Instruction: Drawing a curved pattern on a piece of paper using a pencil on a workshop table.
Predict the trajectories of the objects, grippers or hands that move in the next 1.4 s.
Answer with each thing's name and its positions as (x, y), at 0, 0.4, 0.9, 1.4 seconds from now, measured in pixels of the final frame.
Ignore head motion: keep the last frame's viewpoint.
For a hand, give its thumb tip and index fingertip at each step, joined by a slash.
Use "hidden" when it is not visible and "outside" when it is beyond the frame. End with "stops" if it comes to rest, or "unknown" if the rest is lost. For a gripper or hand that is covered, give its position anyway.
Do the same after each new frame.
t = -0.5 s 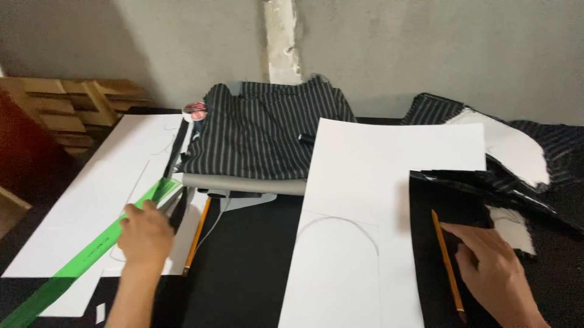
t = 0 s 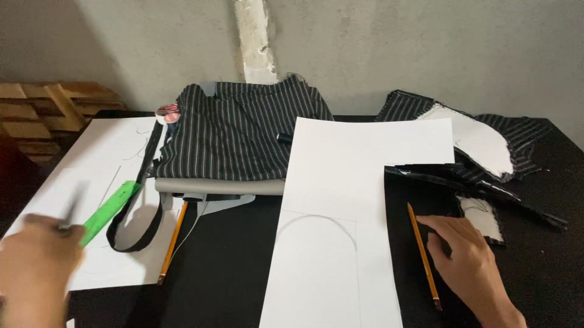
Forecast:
scissors with orange handles: (65, 228) (269, 251) (340, 291) hidden
left hand: (74, 230)/(51, 237) (264, 234)/(279, 242) (346, 294)/(364, 295) outside
right hand: (435, 238)/(418, 219) (348, 293)/(336, 282) unknown

